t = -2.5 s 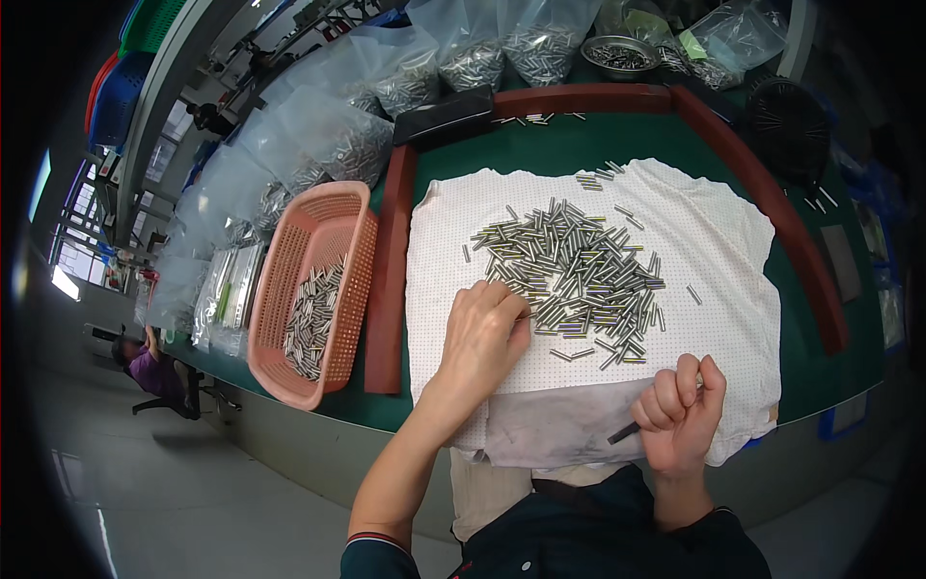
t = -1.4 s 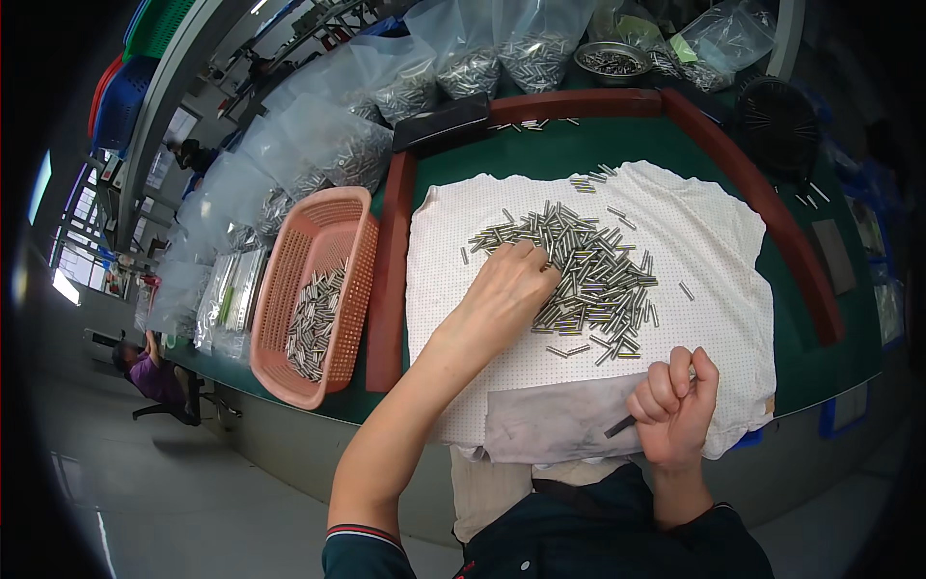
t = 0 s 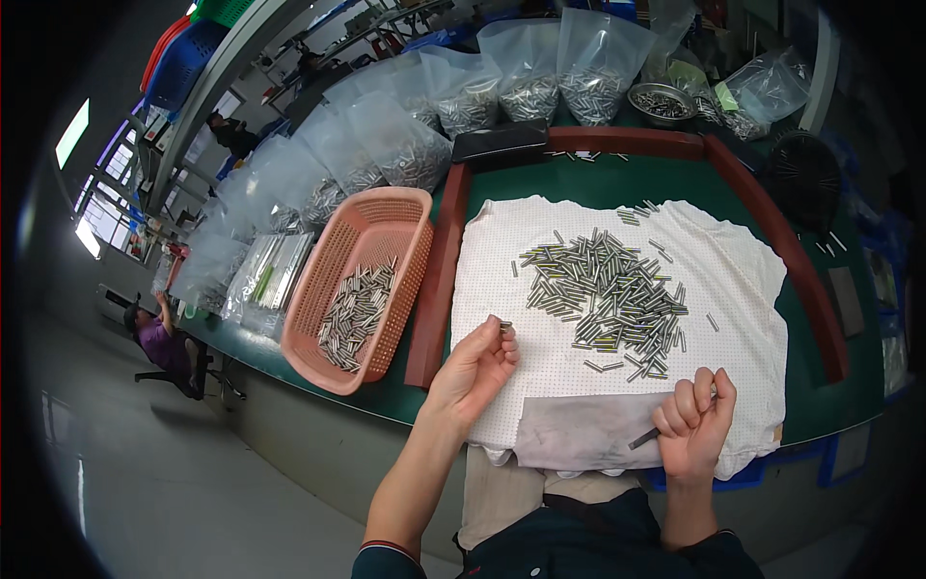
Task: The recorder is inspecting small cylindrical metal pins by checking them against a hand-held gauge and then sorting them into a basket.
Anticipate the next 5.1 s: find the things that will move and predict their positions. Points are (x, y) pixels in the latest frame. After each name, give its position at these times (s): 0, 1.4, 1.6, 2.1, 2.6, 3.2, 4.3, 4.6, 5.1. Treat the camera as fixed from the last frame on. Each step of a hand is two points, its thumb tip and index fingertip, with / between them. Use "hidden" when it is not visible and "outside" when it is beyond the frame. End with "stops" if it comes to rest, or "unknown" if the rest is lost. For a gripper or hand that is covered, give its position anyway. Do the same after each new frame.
dark metal hand gauge: (645, 437) (643, 440) (645, 438) (648, 439) (646, 439) (635, 445) (551, 422) (543, 420) (562, 422)
small bunch of metal pins: hidden hidden hidden hidden hidden (524, 413) (545, 432) stops
left hand: (482, 322)/(493, 325) (537, 322)/(540, 317) (551, 322)/(552, 315) (561, 329)/(561, 324) (551, 337)/(555, 330) (516, 422)/(513, 414) (532, 440)/(533, 430) stops
right hand: (715, 370)/(701, 409) (716, 374)/(701, 413) (717, 372)/(702, 412) (720, 373)/(705, 411) (719, 370)/(706, 410) (712, 369)/(699, 411) (622, 370)/(596, 410) (600, 387)/(574, 423) (636, 366)/(610, 409)

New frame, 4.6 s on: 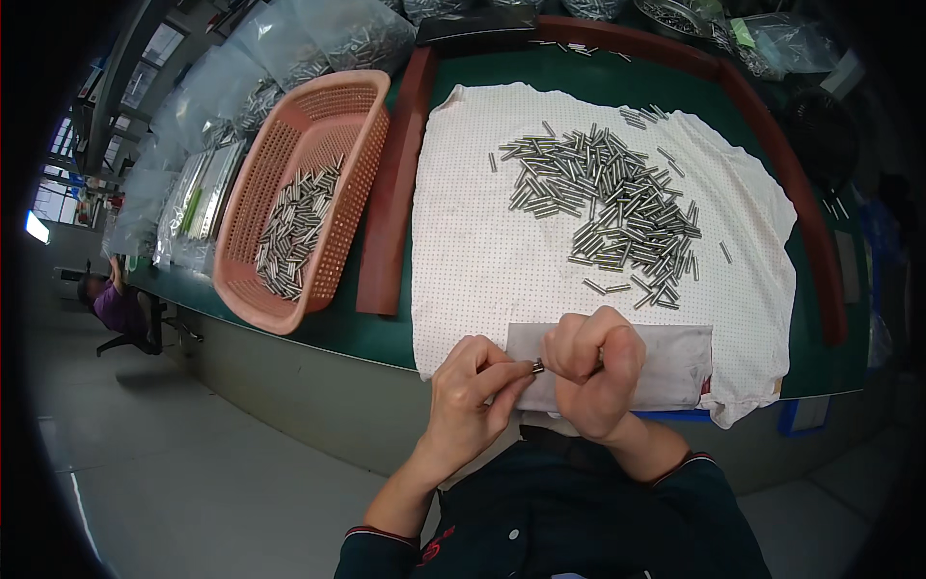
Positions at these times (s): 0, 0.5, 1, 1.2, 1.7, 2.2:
dark metal hand gauge: (546, 363) (564, 362) (559, 365) (554, 368) (567, 368) (658, 383)
right hand: (625, 324)/(583, 367) (660, 297)/(627, 349) (650, 300)/(622, 347) (640, 318)/(603, 364) (657, 313)/(626, 363) (742, 308)/(730, 351)

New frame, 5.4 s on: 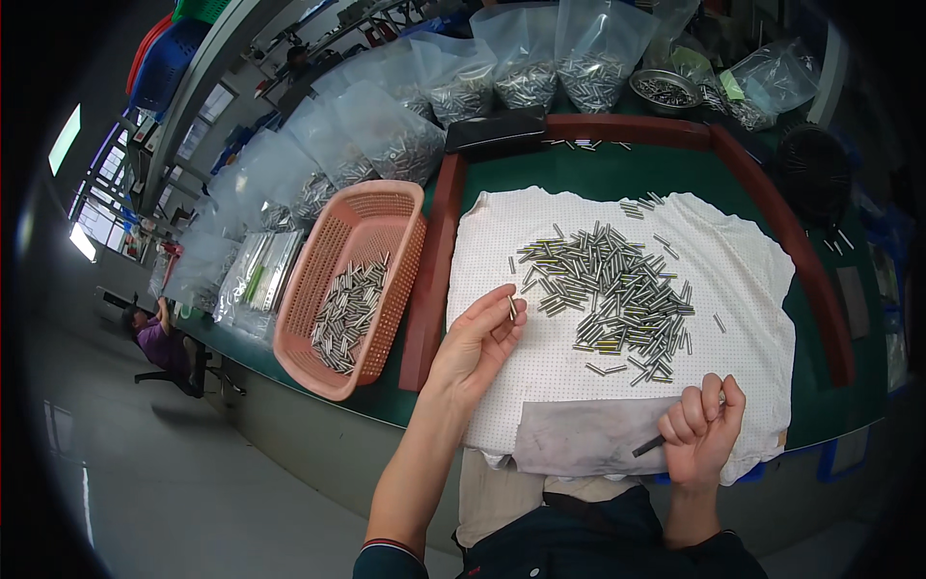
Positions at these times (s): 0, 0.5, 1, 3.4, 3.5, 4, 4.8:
small bunch of metal pins: (512, 307) (431, 316) hidden hidden hidden hidden hidden
left hand: (503, 302)/(508, 293) (421, 319)/(417, 300) (507, 327)/(506, 319) (292, 328)/(284, 311) (283, 331)/(273, 315) (514, 297)/(516, 290) (526, 297)/(527, 293)

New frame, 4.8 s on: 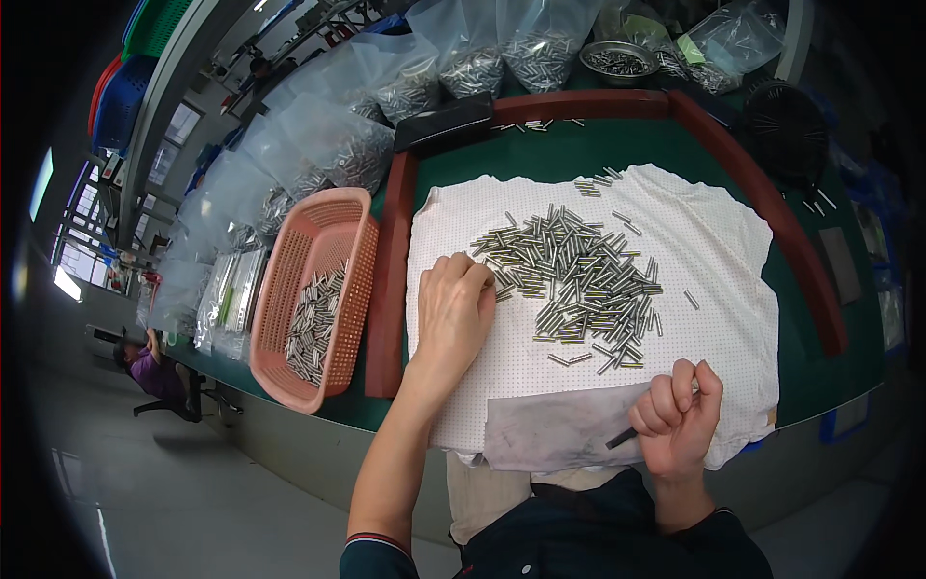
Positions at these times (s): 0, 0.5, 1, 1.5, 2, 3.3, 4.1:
dark metal hand gauge: hidden hidden (623, 438) (625, 435) (534, 434) (503, 417) (519, 428)
small bunch of metal pins: hidden hidden hidden (512, 328) (507, 431) (515, 429) (515, 428)
left hand: (483, 291)/(484, 286) (499, 296)/(501, 289) (522, 302)/(522, 293) (504, 336)/(502, 328) (499, 440)/(498, 426) stops

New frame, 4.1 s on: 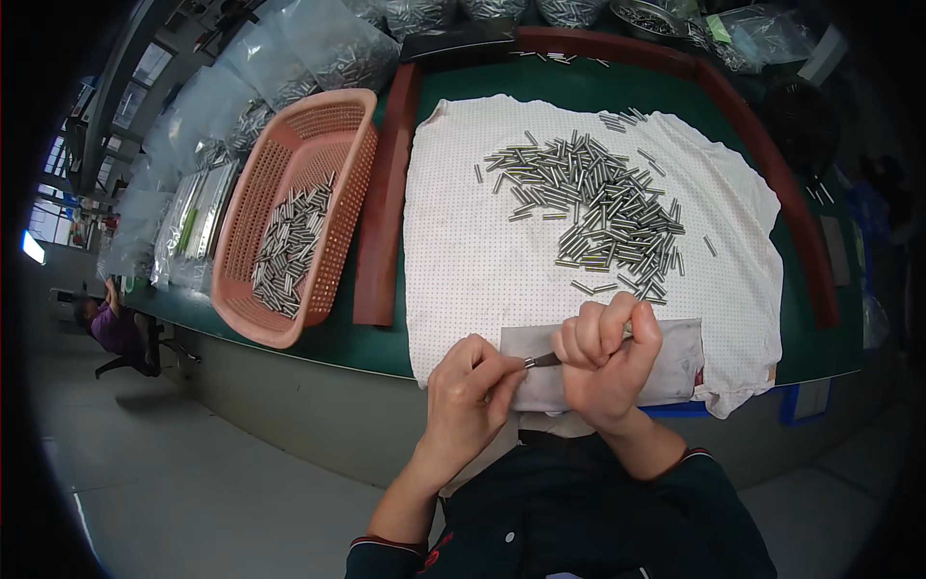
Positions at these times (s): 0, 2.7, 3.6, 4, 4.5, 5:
dark metal hand gauge: (547, 360) (623, 374) (556, 365) (546, 362) (534, 356) (577, 373)
small bunch of metal pins: hidden (526, 219) (522, 367) stops
left hand: (512, 375)/(511, 368) (514, 227)/(517, 216) (511, 378)/(511, 366) (509, 377)/(510, 364) (504, 381)/(513, 368) (510, 373)/(503, 363)
right hand: (640, 301)/(608, 346) (698, 306)/(685, 349) (642, 324)/(605, 366) (620, 313)/(590, 356) (608, 345)/(571, 379) (675, 310)/(644, 359)

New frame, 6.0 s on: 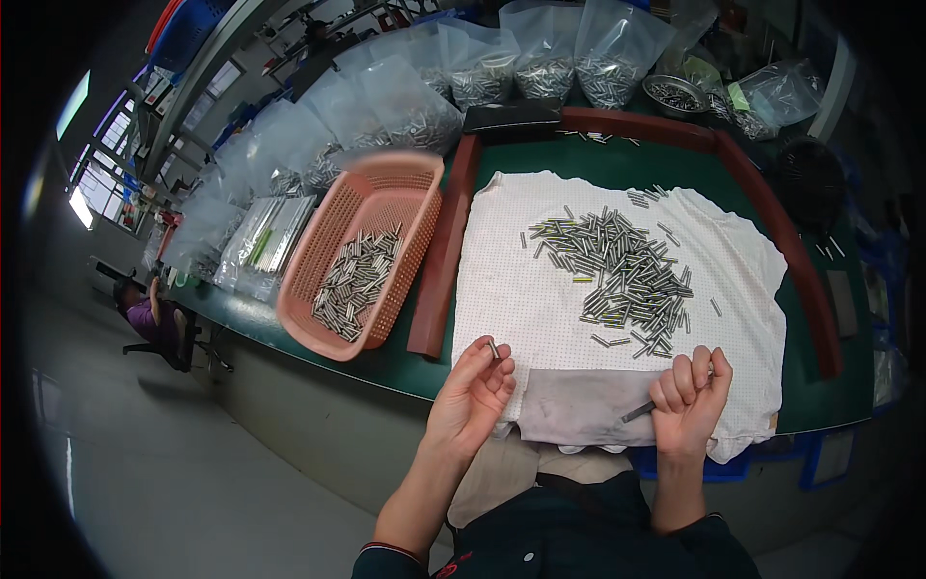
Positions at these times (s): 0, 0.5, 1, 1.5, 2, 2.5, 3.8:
small bunch of metal pins: hidden hidden hidden hidden hidden (596, 311) (499, 324)
left hand: (481, 353)/(484, 341) (311, 317)/(295, 301) (561, 317)/(565, 312) (589, 314)/(590, 308) (588, 309)/(591, 301) (586, 319)/(587, 314) (482, 320)/(487, 319)

